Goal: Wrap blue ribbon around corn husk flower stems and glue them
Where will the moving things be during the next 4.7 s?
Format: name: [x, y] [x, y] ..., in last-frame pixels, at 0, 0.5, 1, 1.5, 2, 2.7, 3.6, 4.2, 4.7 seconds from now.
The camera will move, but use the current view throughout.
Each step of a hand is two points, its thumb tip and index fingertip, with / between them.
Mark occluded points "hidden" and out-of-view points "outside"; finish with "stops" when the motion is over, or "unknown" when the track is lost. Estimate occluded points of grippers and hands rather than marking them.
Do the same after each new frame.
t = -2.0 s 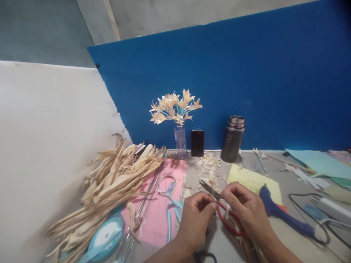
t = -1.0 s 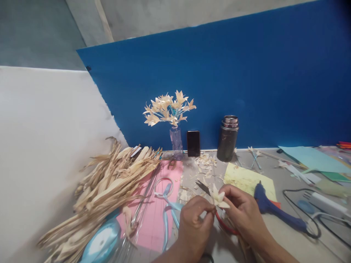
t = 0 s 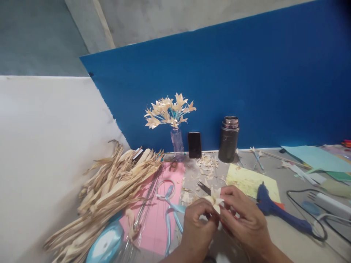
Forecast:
corn husk flower on wire stem: [214, 200] [214, 196] [215, 186] [210, 197] [211, 203] [211, 203] [211, 200] [211, 204] [210, 205]
left hand: [215, 214]/[217, 225] [215, 211]/[215, 225] [210, 202]/[209, 205] [214, 205]/[208, 202] [213, 207]/[211, 209] [214, 209]/[206, 207] [208, 203]/[210, 208] [206, 206]/[214, 215] [215, 209]/[214, 210]
right hand: [222, 202]/[217, 204] [220, 201]/[217, 202] [213, 198]/[215, 207] [208, 205]/[211, 215] [210, 207]/[212, 220] [210, 208]/[212, 224] [210, 209]/[213, 221] [216, 210]/[216, 223] [213, 211]/[214, 225]

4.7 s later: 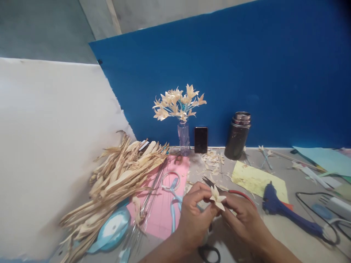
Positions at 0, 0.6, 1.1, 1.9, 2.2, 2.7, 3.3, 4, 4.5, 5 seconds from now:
corn husk flower on wire stem: [217, 199] [215, 201] [219, 202] [220, 204] [219, 203] [217, 204] [217, 206] [209, 189] [213, 189] [217, 179]
left hand: [222, 204]/[221, 204] [218, 203]/[220, 208] [226, 206]/[222, 212] [224, 207]/[218, 212] [227, 206]/[219, 207] [222, 202]/[215, 209] [219, 205]/[213, 210] [215, 198]/[209, 196] [216, 198]/[214, 197] [215, 203]/[219, 194]
right hand: [219, 205]/[220, 218] [228, 186]/[230, 199] [222, 197]/[223, 205] [222, 200]/[224, 207] [222, 200]/[224, 207] [223, 201]/[223, 208] [224, 203]/[223, 210] [213, 205]/[213, 210] [213, 202]/[215, 212] [219, 195]/[218, 203]

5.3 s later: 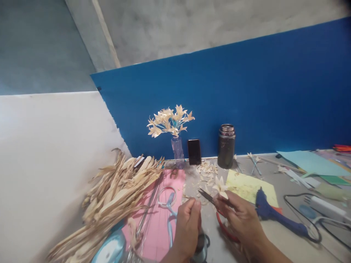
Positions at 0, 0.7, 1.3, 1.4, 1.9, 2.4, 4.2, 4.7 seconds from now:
corn husk flower on wire stem: [220, 187] [215, 183] [206, 177] [207, 177] [207, 177] [225, 185] [200, 179] [195, 182]
left hand: [198, 197]/[199, 220] [211, 208]/[212, 213] [208, 202]/[205, 207] [208, 202]/[206, 208] [209, 204]/[206, 208] [213, 213]/[216, 211] [204, 202]/[205, 218] [215, 215]/[209, 211]
right hand: [217, 198]/[220, 210] [211, 207]/[211, 206] [214, 195]/[218, 214] [212, 197]/[215, 211] [217, 195]/[222, 216] [214, 209]/[210, 213] [281, 251]/outside [219, 182]/[224, 203]

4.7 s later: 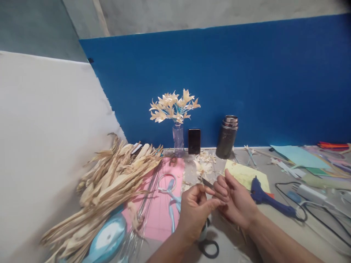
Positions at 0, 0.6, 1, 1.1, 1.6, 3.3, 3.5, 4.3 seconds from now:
corn husk flower on wire stem: [200, 169] [209, 174] [202, 170] [202, 171] [193, 167] [208, 165] [204, 165] [212, 172]
left hand: [220, 200]/[213, 196] [206, 188]/[208, 198] [208, 189]/[210, 192] [209, 190]/[209, 194] [206, 185]/[203, 199] [214, 192]/[209, 196] [212, 189]/[209, 200] [221, 197]/[222, 201]
right hand: [225, 169]/[229, 189] [227, 174]/[226, 188] [223, 177]/[220, 190] [220, 178]/[219, 191] [219, 179]/[214, 183] unknown

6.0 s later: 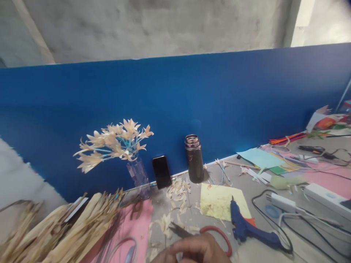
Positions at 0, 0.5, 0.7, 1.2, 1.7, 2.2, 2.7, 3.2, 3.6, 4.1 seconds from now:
corn husk flower on wire stem: [156, 217] [151, 220] [149, 222] [145, 223] outside [202, 193] [191, 211] hidden hidden hidden

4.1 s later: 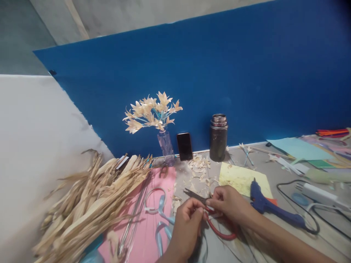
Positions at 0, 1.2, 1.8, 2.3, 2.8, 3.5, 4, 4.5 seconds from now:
light blue ribbon strip: [162, 218] [170, 239] [122, 233] [117, 230] [125, 209] [179, 232] [178, 248] [177, 261]
black-handled scissors: hidden outside outside outside [204, 225] [195, 247] [195, 250] [193, 262]
left hand: [204, 207]/[204, 212] [170, 251]/[174, 255] [112, 222]/[109, 226] [104, 221]/[107, 226] [116, 187]/[116, 193] [175, 231]/[178, 235] [179, 247]/[170, 248] [173, 251]/[173, 248]
right hand: [209, 202]/[216, 207] outside outside outside [208, 244]/[206, 253] outside outside outside

